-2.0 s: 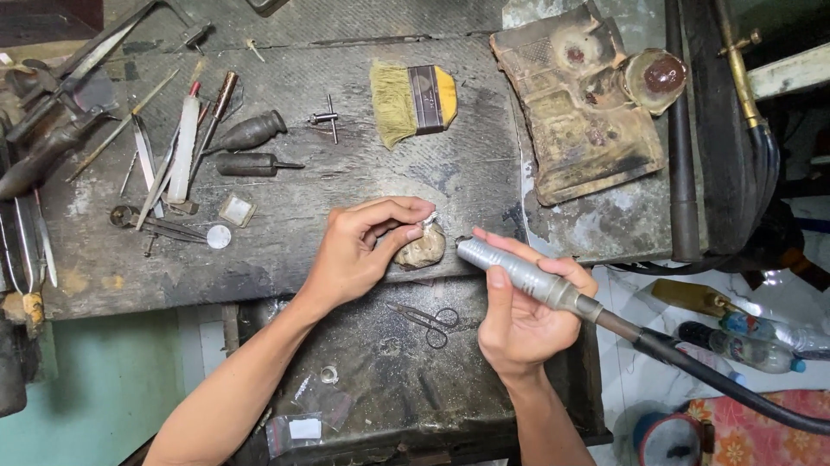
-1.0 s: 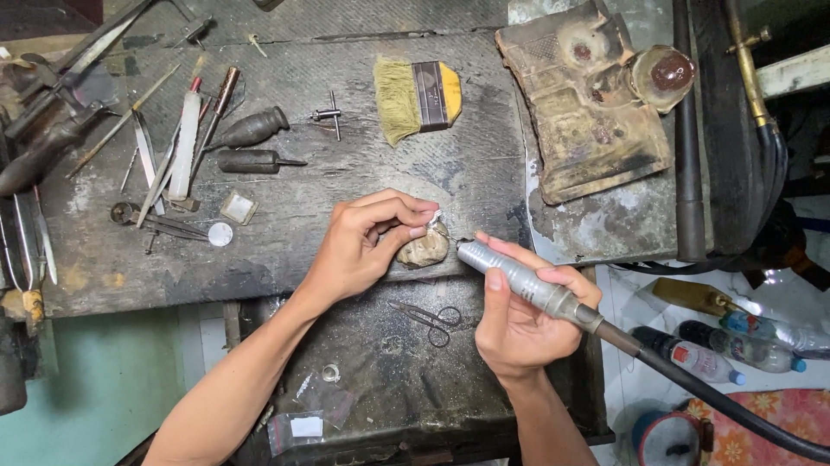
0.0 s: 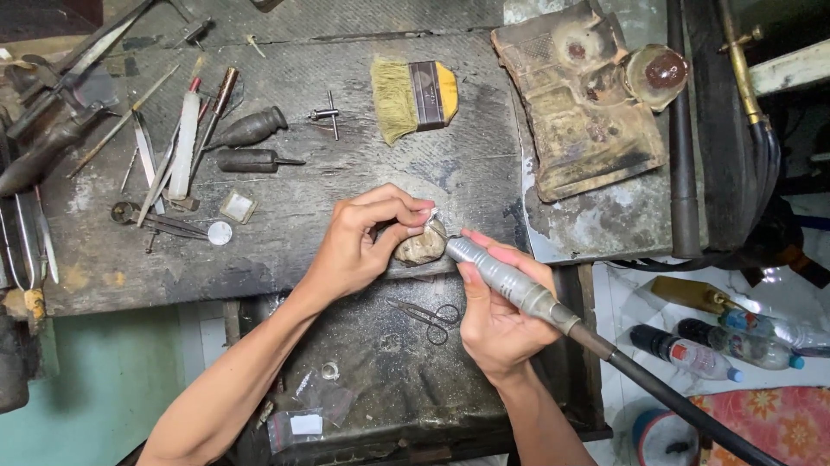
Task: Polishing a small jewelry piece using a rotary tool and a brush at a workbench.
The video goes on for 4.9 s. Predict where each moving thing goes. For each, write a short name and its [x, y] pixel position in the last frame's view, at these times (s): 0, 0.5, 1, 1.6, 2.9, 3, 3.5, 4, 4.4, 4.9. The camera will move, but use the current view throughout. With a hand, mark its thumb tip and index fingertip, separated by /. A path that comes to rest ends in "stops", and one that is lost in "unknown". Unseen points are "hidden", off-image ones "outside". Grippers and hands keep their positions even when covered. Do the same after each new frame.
small silver ring: [431, 215] [430, 216] [431, 214] [417, 211] [408, 206] [407, 210] [405, 218] [396, 216] [391, 222] [393, 351]
silver rotary tool handpiece with flexible shaft: [506, 278] [507, 279] [539, 283] [537, 272] [537, 258] [537, 250] [566, 227] [614, 137] [582, 145] [582, 145]
left hand: [423, 227]/[423, 229] [423, 227]/[423, 229] [421, 225]/[423, 221] [414, 226]/[418, 192] [409, 227]/[405, 193] [409, 228]/[405, 194] [410, 231]/[408, 202] [404, 233]/[396, 197] [403, 231]/[401, 209] [404, 362]/[406, 346]
right hand: [464, 262]/[494, 253] [462, 260]/[490, 247] [494, 261]/[527, 250] [503, 258]/[531, 249] [514, 252]/[549, 241] [520, 247]/[551, 237] [553, 223]/[575, 215] [668, 138]/[630, 136] [468, 130]/[488, 94] [406, 129]/[424, 61]

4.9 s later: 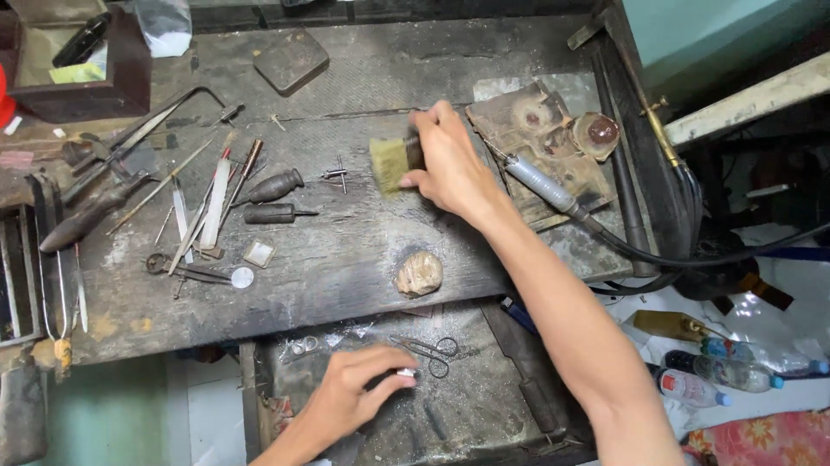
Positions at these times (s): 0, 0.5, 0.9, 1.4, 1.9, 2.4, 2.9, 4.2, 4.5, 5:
small silver ring: [406, 373] [409, 367] [402, 362] [400, 347] [396, 345] [396, 347] [396, 353] [389, 343] stops
yellow short-handled brush: [401, 160] [405, 218] [466, 235] [468, 311] [470, 283] [494, 271] [463, 206] [421, 295] [441, 319] [422, 316]
left hand: [417, 381]/[417, 368] [418, 372]/[418, 362] [410, 368]/[413, 359] [402, 355]/[406, 338] [400, 354]/[404, 334] [402, 355]/[406, 342] [403, 358]/[409, 347] [397, 356]/[397, 327] [396, 358]/[393, 324] [396, 360]/[398, 332]
right hand: [404, 184]/[417, 131] [452, 232]/[400, 240] [513, 244]/[461, 235] [515, 317]/[470, 307] [492, 290]/[452, 280] [531, 296]/[502, 266] [484, 221]/[450, 210] [451, 334]/[419, 313] [479, 351]/[438, 333] [442, 342]/[404, 316]

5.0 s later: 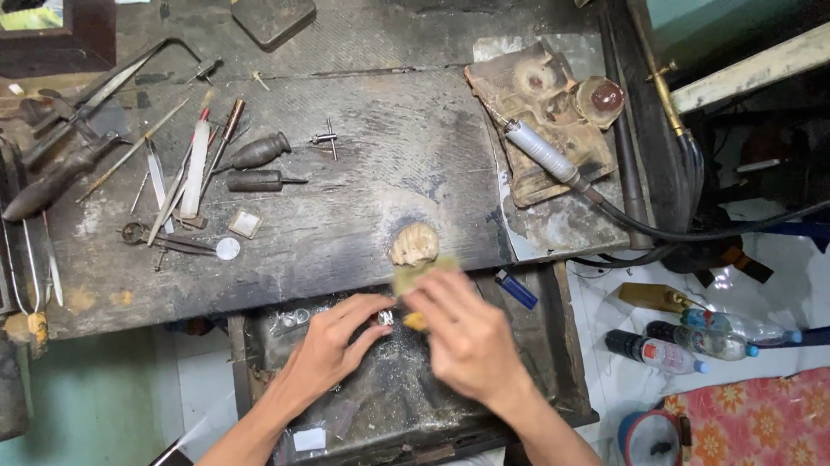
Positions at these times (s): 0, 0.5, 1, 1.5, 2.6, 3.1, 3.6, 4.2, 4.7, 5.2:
small silver ring: [385, 317] [380, 318] [380, 317] hidden [376, 320] [387, 310] [407, 269] [404, 264] [407, 268] [419, 270]
yellow short-handled brush: [418, 286] [390, 249] [362, 212] [342, 261] [421, 292] [429, 278] [425, 135] stops
left hand: [390, 330]/[393, 302] [384, 327]/[388, 306] [382, 326]/[381, 313] [382, 327]/[384, 310] [393, 332]/[394, 320] [398, 323]/[394, 320] [415, 286]/[403, 267] [403, 266]/[402, 253] [405, 276]/[398, 246] [400, 276]/[385, 246]
right hand: [438, 313]/[399, 285] [433, 205]/[433, 189] [365, 235]/[339, 212] [396, 272]/[364, 264] [463, 314]/[443, 284] [460, 298]/[466, 270] [449, 213]/[452, 177] [413, 269]/[414, 256] [414, 270]/[416, 267] [417, 275]/[421, 275]

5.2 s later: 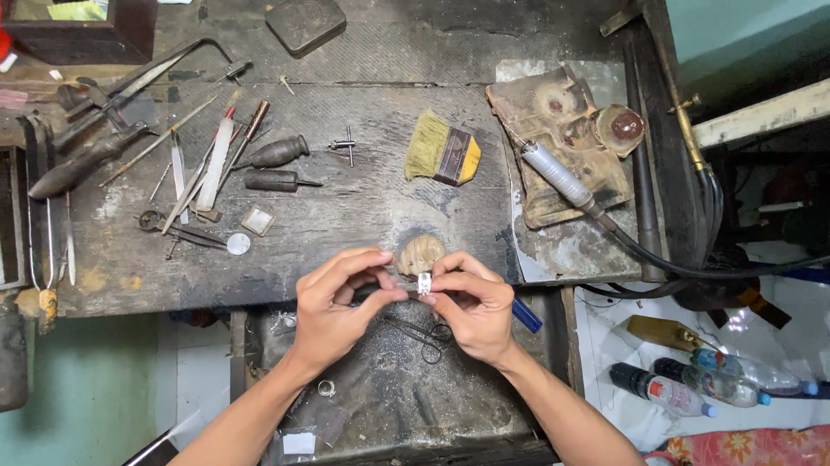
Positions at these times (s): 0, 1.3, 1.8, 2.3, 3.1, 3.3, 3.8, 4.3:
small silver ring: [424, 283] [402, 283] [393, 289] [389, 276] [381, 264] [382, 259] [382, 258] [389, 260]
left hand: [405, 288]/[392, 257] [405, 288]/[401, 275] [405, 291]/[400, 278] [395, 278]/[392, 267] [388, 269]/[386, 255] [382, 266]/[386, 250] [389, 268]/[392, 241] [391, 266]/[389, 268]

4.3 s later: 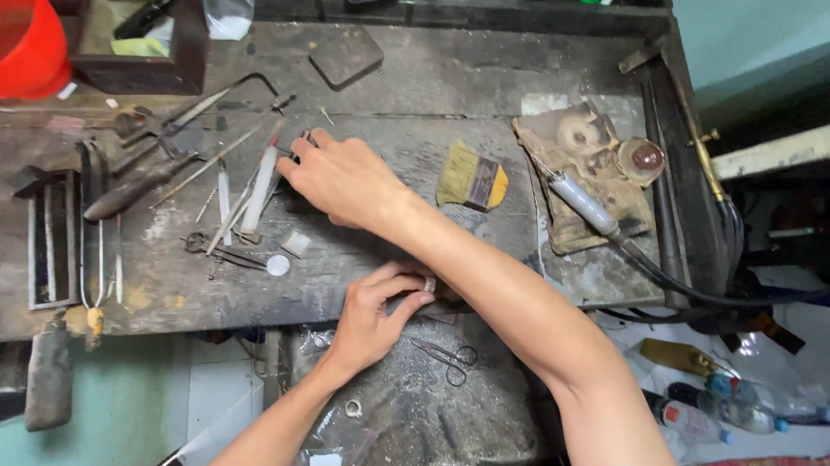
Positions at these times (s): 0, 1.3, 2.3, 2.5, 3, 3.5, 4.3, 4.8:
small silver ring: [429, 285] [472, 260] stops
pointed graver with dark bulb handle: hidden [508, 292] [508, 291] [508, 291] [509, 290] [504, 283] [504, 274] [506, 271]
left hand: [431, 290]/[428, 292] [465, 266]/[475, 255] [468, 263]/[476, 257] stops
right hand: [336, 190]/[303, 171] [495, 289]/[482, 269] [492, 278]/[477, 269] [492, 278]/[476, 269] [493, 277]/[479, 270] [489, 275]/[481, 274] [486, 276]/[487, 287] [483, 277]/[483, 283]

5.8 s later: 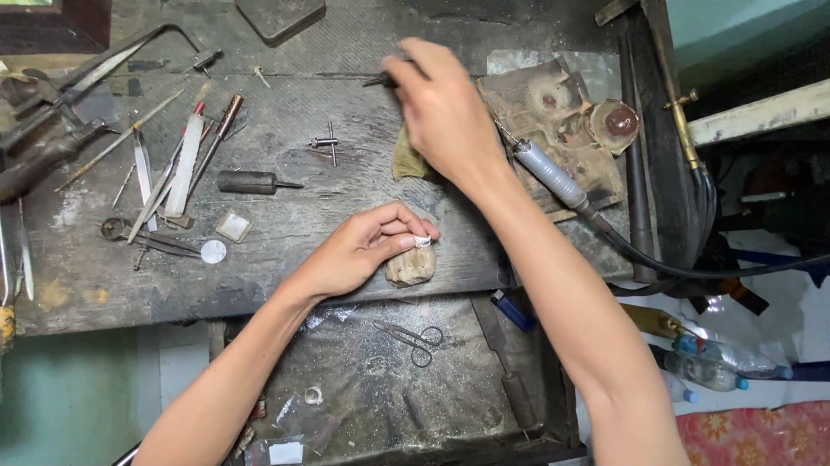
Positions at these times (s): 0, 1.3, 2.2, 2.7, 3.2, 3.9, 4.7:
silver rotary tool handpiece with flexible shaft: [551, 176] [570, 301] [523, 272] [514, 278] [514, 278] [510, 274] [507, 276]
pointed graver with dark bulb handle: [386, 79] [407, 71] stops
right hand: [417, 89]/[396, 63] [569, 292]/[587, 294] [506, 263]/[550, 264] [493, 266]/[540, 269] [490, 264]/[538, 269] [473, 258]/[492, 247] [461, 261]/[476, 249]

